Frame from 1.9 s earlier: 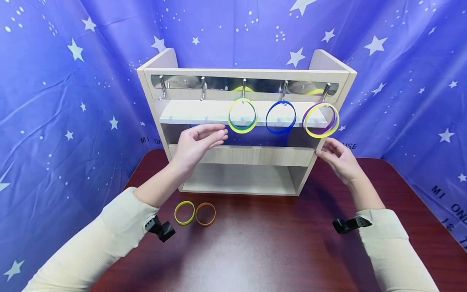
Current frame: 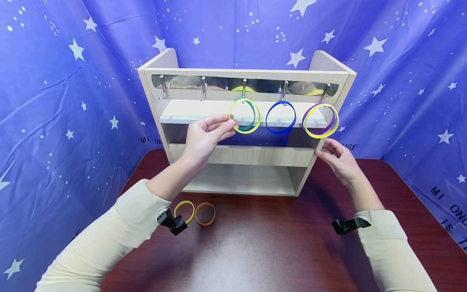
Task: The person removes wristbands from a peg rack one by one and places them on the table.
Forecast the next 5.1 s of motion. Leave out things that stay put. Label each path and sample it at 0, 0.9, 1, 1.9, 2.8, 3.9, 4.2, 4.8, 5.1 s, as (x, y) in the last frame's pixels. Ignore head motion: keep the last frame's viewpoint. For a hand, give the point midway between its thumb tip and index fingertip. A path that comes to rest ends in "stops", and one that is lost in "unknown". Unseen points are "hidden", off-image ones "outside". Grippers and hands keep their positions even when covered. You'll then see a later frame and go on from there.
yellow wristband: (245, 116) (243, 117) (241, 119) (229, 140) (227, 158) (229, 177) (230, 181) (230, 193) (231, 200)
left hand: (236, 119) (231, 115) (229, 118) (219, 139) (217, 156) (221, 176) (222, 179) (223, 192) (223, 199)

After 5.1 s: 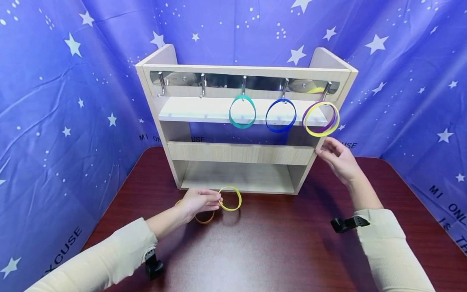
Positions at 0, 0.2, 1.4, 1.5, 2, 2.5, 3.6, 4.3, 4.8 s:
yellow wristband: (230, 199) (231, 203) (228, 213) stops
left hand: (223, 198) (224, 202) (220, 213) (218, 211) (216, 199) (220, 174) (227, 124) (237, 116) (240, 117)

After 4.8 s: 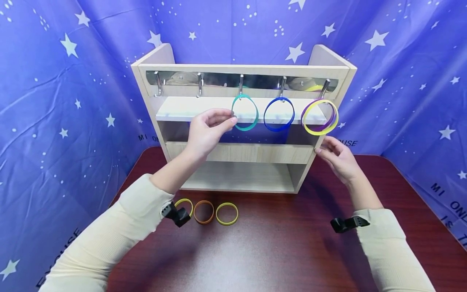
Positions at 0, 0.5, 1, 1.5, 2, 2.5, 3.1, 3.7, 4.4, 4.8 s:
teal wristband: (245, 112) (247, 113) (243, 108) (238, 115) (238, 114) (240, 123) (240, 140) (237, 149) (236, 160) (236, 166)
left hand: (237, 116) (237, 112) (231, 104) (225, 118) (226, 114) (227, 120) (229, 136) (226, 144) (227, 155) (227, 162)

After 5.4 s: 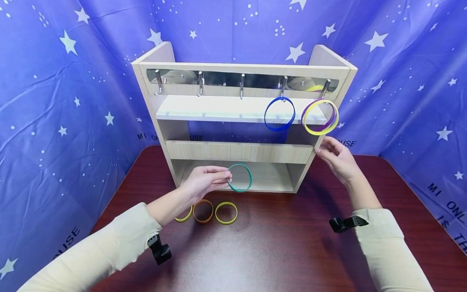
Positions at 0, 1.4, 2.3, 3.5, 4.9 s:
teal wristband: (239, 178) (247, 205) (250, 213) stops
left hand: (233, 173) (242, 201) (245, 210) (245, 193) (268, 125)

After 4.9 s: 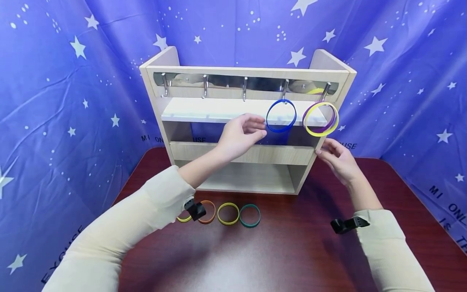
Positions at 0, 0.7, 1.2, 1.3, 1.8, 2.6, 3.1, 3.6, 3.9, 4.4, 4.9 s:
blue wristband: (281, 116) (282, 117) (286, 115) (287, 113) (281, 120) (271, 136) (272, 150) (272, 170) (273, 181) (272, 196) (273, 207)
left hand: (270, 127) (275, 115) (278, 109) (279, 108) (272, 113) (263, 130) (264, 145) (266, 166) (267, 177) (269, 192) (270, 205)

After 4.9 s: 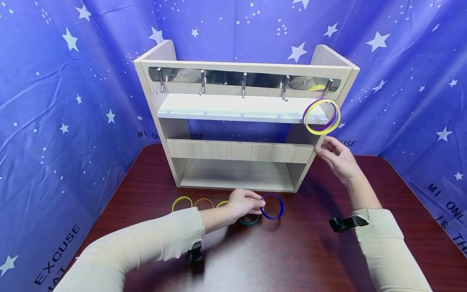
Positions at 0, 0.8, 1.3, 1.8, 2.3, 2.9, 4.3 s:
blue wristband: (272, 206) (274, 217) stops
yellow wristband: (322, 117) (322, 117) (322, 117) (322, 117) (322, 117) (322, 117) (330, 112)
left hand: (268, 203) (271, 216) (267, 211) (267, 199) (275, 174) (296, 134) (321, 111)

